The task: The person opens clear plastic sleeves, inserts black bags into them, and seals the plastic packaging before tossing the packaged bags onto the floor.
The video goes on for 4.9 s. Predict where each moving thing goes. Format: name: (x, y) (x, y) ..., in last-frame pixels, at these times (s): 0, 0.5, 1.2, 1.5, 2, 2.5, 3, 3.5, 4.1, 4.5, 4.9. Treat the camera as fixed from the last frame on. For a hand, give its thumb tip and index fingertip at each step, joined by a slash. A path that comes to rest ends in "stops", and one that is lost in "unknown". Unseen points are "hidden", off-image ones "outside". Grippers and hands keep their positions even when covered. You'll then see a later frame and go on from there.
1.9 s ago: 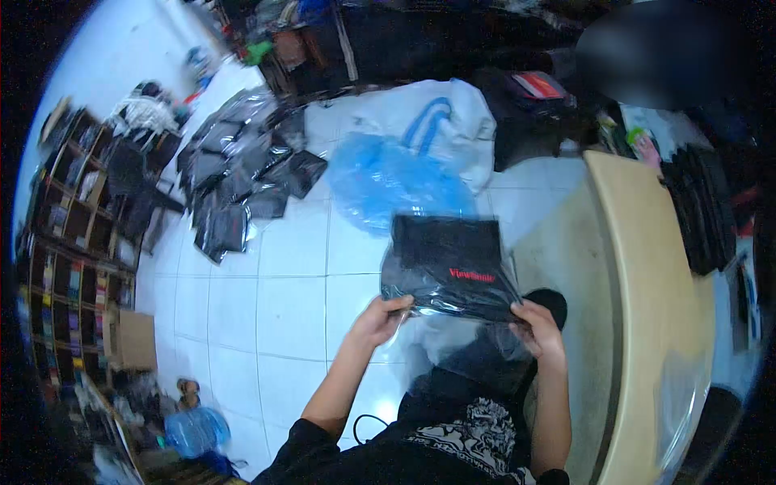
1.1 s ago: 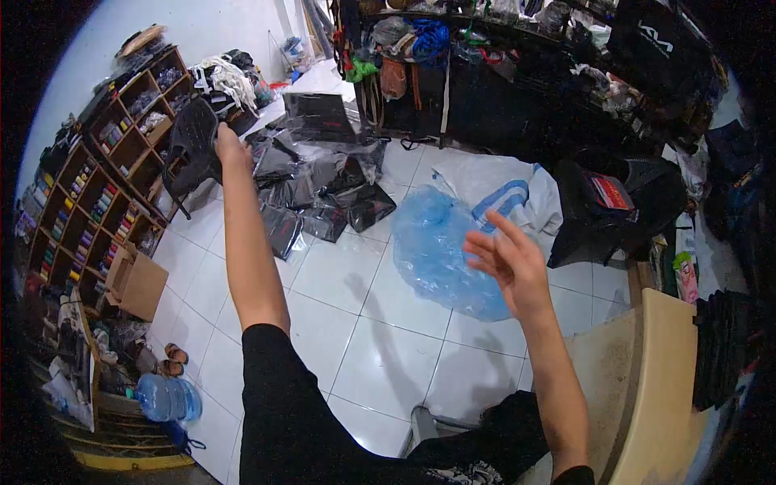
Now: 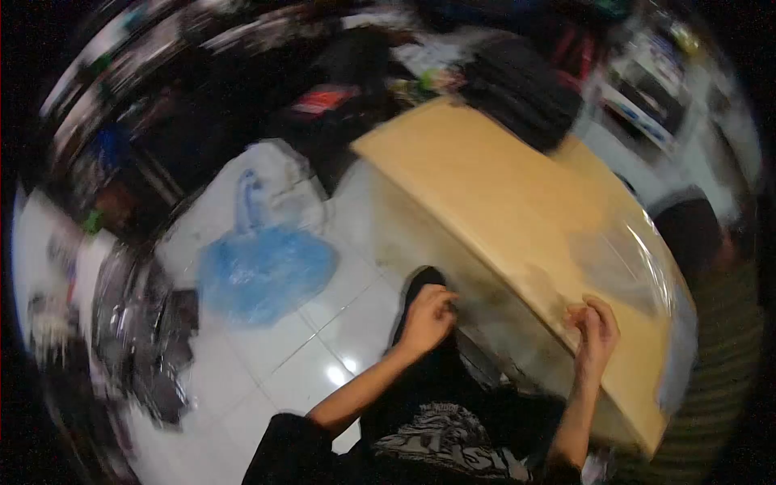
clear plastic sleeve: (618, 257) (618, 257) (618, 257) (618, 257) (607, 279) (587, 247) (531, 248) (551, 228) (511, 224) (497, 215) (506, 210)
clear plastic sleeve: hidden (631, 280) (621, 284) (638, 354) (614, 339) (601, 328) (617, 311) stops
left hand: (447, 310)/(456, 296) (596, 250)/(591, 226) (613, 265)/(608, 257) (608, 371)/(618, 371) (598, 278)/(595, 256) (572, 191)/(568, 177) (519, 210)/(511, 193) (590, 199)/(567, 173) (489, 185)/(467, 171) (450, 178)/(440, 176) (535, 252)/(535, 228)
right hand: (589, 311)/(585, 300) (639, 315)/(657, 297) (626, 311)/(643, 305) (689, 393)/(697, 385) (620, 358)/(639, 343) (619, 345)/(634, 332) (640, 328)/(650, 317) (590, 293)/(612, 272) (572, 279)/(584, 272) (572, 281)/(585, 276) (564, 269)/(571, 262)

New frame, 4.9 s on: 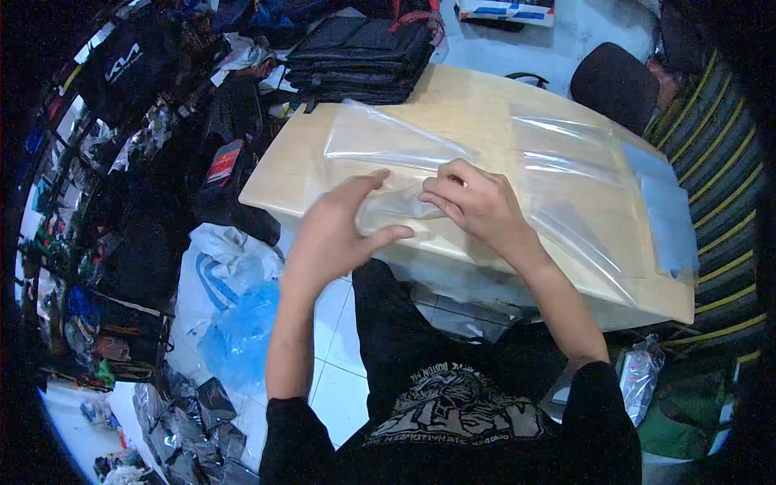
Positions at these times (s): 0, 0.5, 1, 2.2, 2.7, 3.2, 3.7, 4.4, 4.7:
clear plastic sleeve: (388, 170) (403, 197) (445, 223) (580, 192) (597, 161) (576, 151) (573, 170) (515, 145) (494, 169)
left hand: (381, 207)/(372, 183) (370, 150)/(371, 143) (534, 309)/(558, 297) (612, 458)/(625, 440) (491, 266)/(505, 220) (547, 258)/(557, 215) (561, 109)/(538, 95) (499, 148)/(464, 133) (493, 60)/(465, 43)
right hand: (430, 202)/(436, 190) (473, 252)/(482, 241) (540, 184)/(501, 190) (606, 31)/(564, 26) (670, 62)/(632, 20) (660, 69)/(630, 38) (637, 86)/(600, 59) (624, 83)/(594, 43) (612, 84)/(573, 51)

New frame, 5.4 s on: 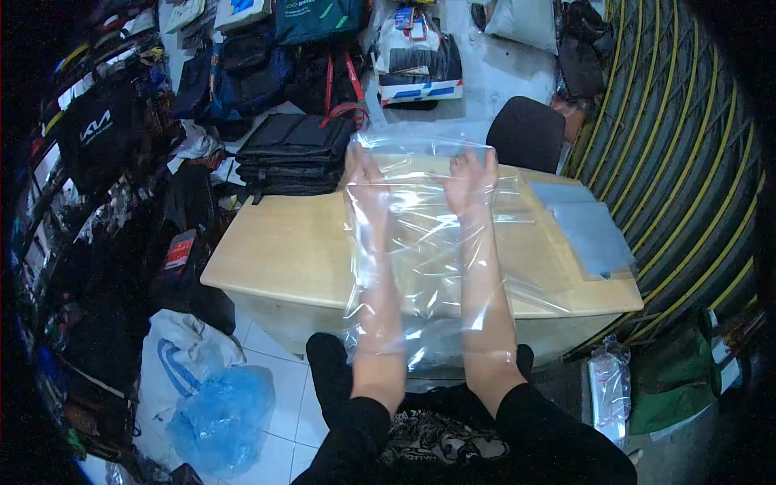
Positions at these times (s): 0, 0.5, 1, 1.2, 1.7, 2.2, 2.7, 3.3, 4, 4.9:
black ViewSonic bag: (297, 138) (297, 138) (297, 138) (297, 138) (297, 138) (297, 138) (297, 138) (287, 142) (213, 240) (312, 215)
clear plastic sleeve: (424, 249) (420, 251) (420, 258) (421, 265) (402, 248) (411, 217) (387, 241) (390, 222) stops
left hand: (378, 156)/(355, 140) (375, 132)/(360, 128) (354, 151)/(345, 134) (359, 161)/(355, 141) (378, 137)/(377, 133) (415, 258)/(401, 235) (379, 301)/(374, 272) (257, 208)/(264, 209) (159, 276)/(151, 264) (238, 275)/(231, 240)
right hand: (495, 150)/(460, 145) (479, 162)/(478, 153) (438, 174)/(466, 148) (444, 169)/(483, 149) (414, 286)/(447, 247) (411, 232)/(427, 210) (311, 180)/(310, 152) (308, 160)/(296, 147) (236, 235)/(231, 199) (308, 211)/(312, 185)

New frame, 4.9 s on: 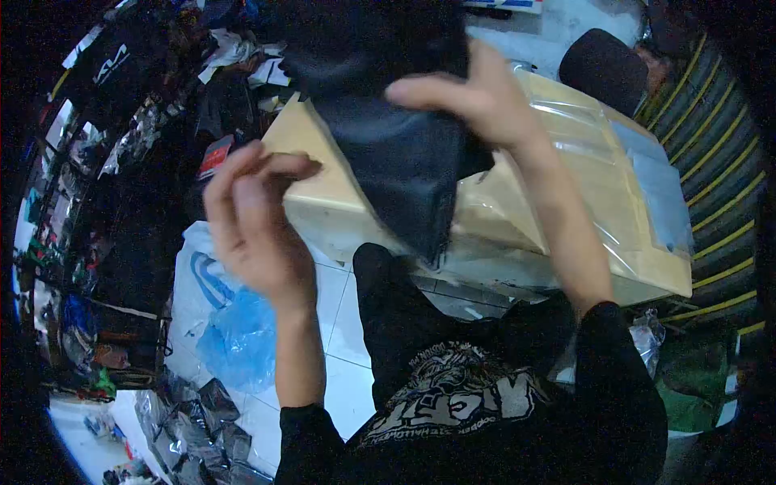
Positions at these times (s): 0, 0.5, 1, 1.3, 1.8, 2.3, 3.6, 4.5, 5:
black ViewSonic bag: (388, 109) (682, 181) (543, 301) (521, 289) (510, 248) (513, 234) (489, 248) (505, 166) (493, 156)
clear plastic sleeve: (468, 133) (465, 134) (471, 131) (472, 133) (470, 127) (476, 121) (494, 145) (495, 185) (490, 195)
left hand: (291, 188)/(280, 136) (419, 197)/(420, 190) (445, 154)/(443, 150) (450, 162)/(455, 156) (461, 153)/(459, 143) (467, 146)/(472, 137) (448, 201)/(447, 195) (475, 290)/(496, 274) (450, 298)/(457, 284)
right hand: (409, 96)/(408, 64) (702, 201)/(698, 178) (600, 357)/(575, 278) (555, 336)/(529, 273) (537, 273)/(516, 216) (534, 257)/(515, 184) (559, 309)/(570, 321) (518, 198)/(501, 195) (505, 186)/(477, 185)

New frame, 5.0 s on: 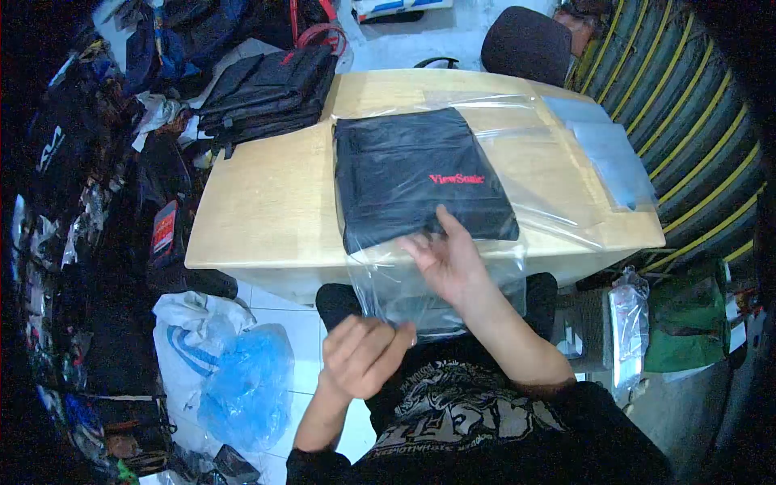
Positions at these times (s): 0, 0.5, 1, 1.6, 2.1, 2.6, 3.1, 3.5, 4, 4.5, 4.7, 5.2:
black ViewSonic bag: (418, 177) (399, 172) (404, 181) (408, 189) (409, 176) (408, 190) (410, 196) (411, 210) (409, 218) (356, 251) (283, 345) (321, 406)
clear plastic sleeve: (424, 218) (415, 215) (415, 226) (415, 220) (419, 213) (417, 234) (419, 241) (420, 249) (414, 244) (365, 271) (295, 363) (341, 408)
left hand: (405, 339)/(407, 327) (386, 336)/(387, 313) (364, 361)/(368, 355) (374, 121)/(357, 115) (353, 180)/(335, 154) (359, 349)/(365, 340) (369, 366)/(368, 349) (340, 307)/(346, 298) (347, 297)/(357, 301) (311, 344)/(305, 328) (248, 453)/(234, 435) (328, 447)/(330, 445)
right hand: (439, 204)/(411, 209) (431, 222)/(420, 225) (469, 389)/(444, 358) (401, 115)/(412, 102) (475, 157)/(476, 149) (520, 309)/(517, 304) (519, 304)/(513, 306) (516, 272)/(505, 277) (498, 278)/(494, 287) (470, 272)/(468, 280) (396, 318)/(395, 324) (309, 371)/(317, 377)

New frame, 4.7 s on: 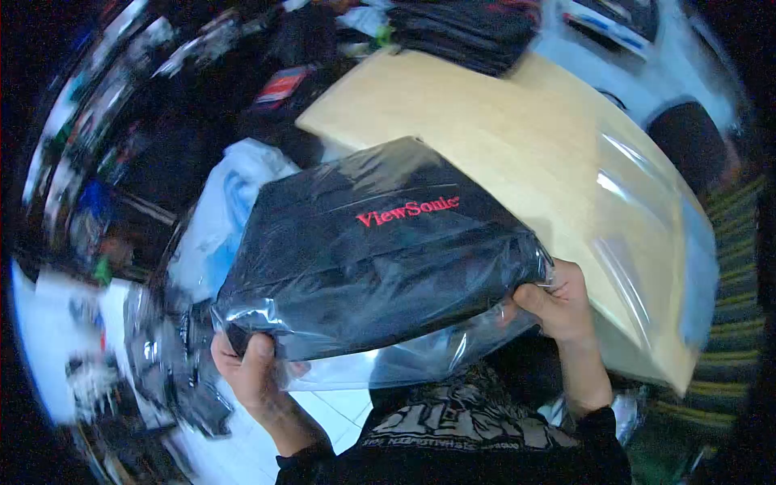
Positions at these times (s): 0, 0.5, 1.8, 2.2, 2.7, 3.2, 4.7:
black ViewSonic bag: (382, 249) (335, 321) hidden hidden hidden hidden hidden
clear plastic sleeve: (386, 273) (352, 335) hidden hidden hidden hidden hidden
clear plastic sleeve: (630, 218) (630, 218) (630, 218) (630, 218) (625, 228) (621, 237) (631, 241)
left hand: (265, 336)/(260, 308) (312, 360)/(315, 359) (172, 358)/(177, 366) (406, 266)/(410, 260) (609, 263)/(620, 230) (584, 254)/(602, 242) (596, 273)/(602, 243)
right hand: (516, 292)/(504, 296) (351, 284)/(353, 294) (271, 247)/(270, 246) (466, 253)/(458, 242) (633, 308)/(650, 287) (638, 306)/(636, 292) (701, 251)/(691, 250)

